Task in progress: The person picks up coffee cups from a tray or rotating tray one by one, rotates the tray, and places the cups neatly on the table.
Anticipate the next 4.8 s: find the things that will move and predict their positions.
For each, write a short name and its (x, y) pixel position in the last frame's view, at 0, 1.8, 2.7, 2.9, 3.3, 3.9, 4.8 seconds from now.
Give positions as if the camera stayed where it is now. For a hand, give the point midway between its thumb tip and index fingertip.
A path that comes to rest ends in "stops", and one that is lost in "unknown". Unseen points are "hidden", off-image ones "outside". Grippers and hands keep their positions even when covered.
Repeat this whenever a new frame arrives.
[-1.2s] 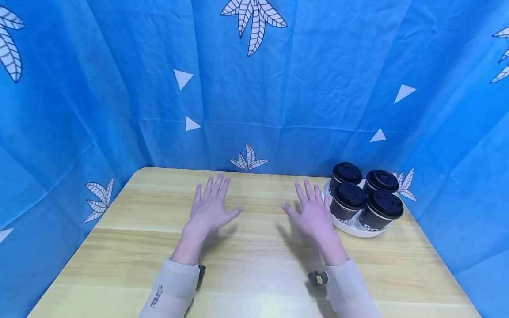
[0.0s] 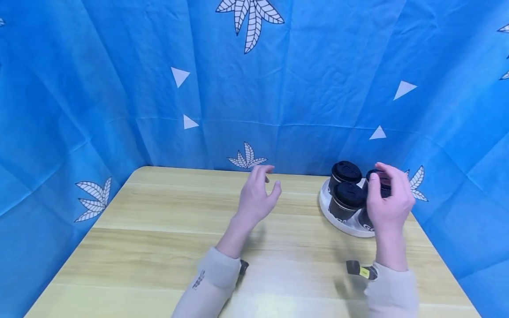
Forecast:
round white tray: (355, 211) (358, 210) (342, 206) (335, 204) (308, 199) (282, 199) (259, 200)
black lidded coffee cup: (371, 217) (380, 211) (363, 205) (354, 204) (324, 199) (296, 200) (274, 196)
black lidded coffee cup: (377, 184) (380, 185) (364, 181) (356, 179) (328, 175) (301, 174) (277, 170)
black lidded coffee cup: (347, 201) (346, 201) (329, 197) (322, 195) (293, 193) (265, 193) (243, 194)
black lidded coffee cup: (344, 177) (344, 176) (330, 172) (322, 171) (296, 168) (270, 167) (245, 168)
left hand: (274, 176) (321, 203) (306, 200) (299, 199) (273, 198) (245, 197) (221, 197)

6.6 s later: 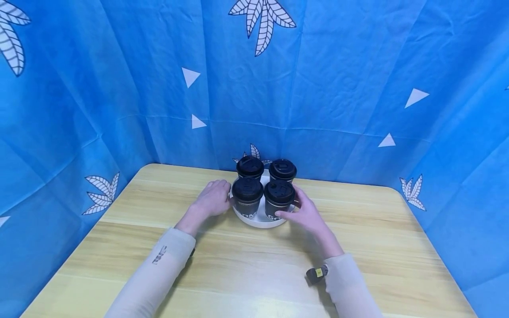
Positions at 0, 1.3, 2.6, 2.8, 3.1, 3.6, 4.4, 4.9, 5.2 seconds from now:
black lidded coffee cup: (278, 200) (280, 198) (286, 193) (289, 191) (291, 190) (296, 189) (309, 186) (322, 184) (329, 183)
right hand: (280, 198) (278, 199) (283, 193) (286, 192) (289, 192) (294, 190) (307, 187) (321, 184) (328, 183)

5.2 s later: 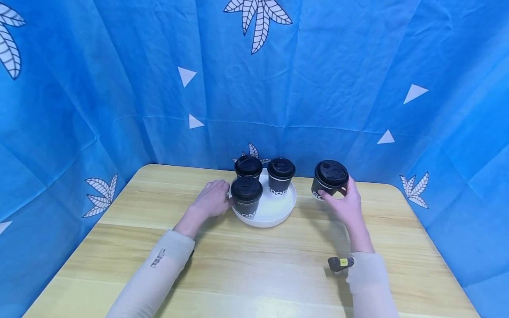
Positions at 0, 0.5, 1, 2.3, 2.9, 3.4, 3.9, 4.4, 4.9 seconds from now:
black lidded coffee cup: (328, 181) (341, 180) (357, 183) (370, 193) stops
right hand: (327, 181) (339, 180) (355, 181) (371, 194) (372, 194) (377, 191) (383, 182) (378, 173) (358, 169)

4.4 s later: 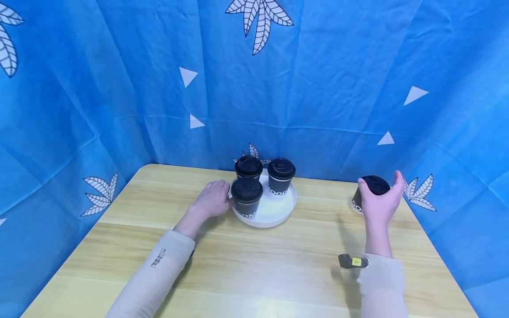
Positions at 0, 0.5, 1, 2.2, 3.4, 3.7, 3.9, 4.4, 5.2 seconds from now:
black lidded coffee cup: (280, 177) (280, 177) (280, 177) (280, 177) (283, 180) (283, 181) (284, 182) (284, 185) (285, 188)
black lidded coffee cup: (247, 197) (247, 197) (247, 197) (247, 197) (242, 193) (242, 192) (241, 191) (240, 188) (240, 185)
black lidded coffee cup: (248, 170) (248, 170) (248, 170) (248, 170) (253, 168) (254, 168) (255, 168) (258, 169) (261, 170)
right hand: (379, 174) (359, 169) (338, 171) (297, 194) (289, 204) (290, 204) (293, 201) (293, 201) (289, 204)

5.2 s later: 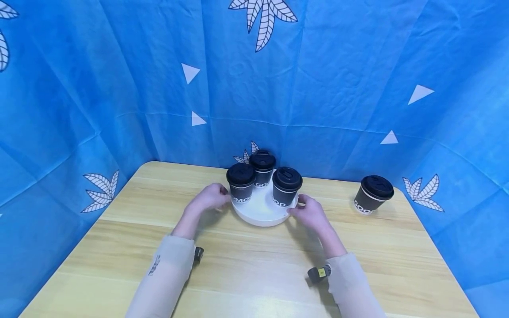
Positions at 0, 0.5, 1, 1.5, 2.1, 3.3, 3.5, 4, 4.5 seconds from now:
right hand: (290, 203) (289, 205) (295, 193) (292, 187) (288, 188) (286, 189) (285, 189) (286, 188) (290, 185)

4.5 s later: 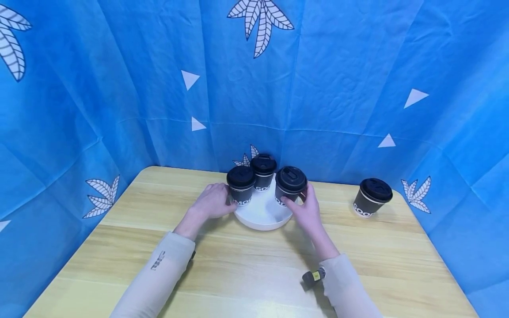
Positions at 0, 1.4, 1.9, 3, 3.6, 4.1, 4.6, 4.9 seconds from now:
black lidded coffee cup: (290, 186) (320, 182) (328, 183) (338, 189) stops
right hand: (289, 188) (319, 184) (327, 185) (337, 191) (337, 193) (341, 198) (346, 194) (331, 187)

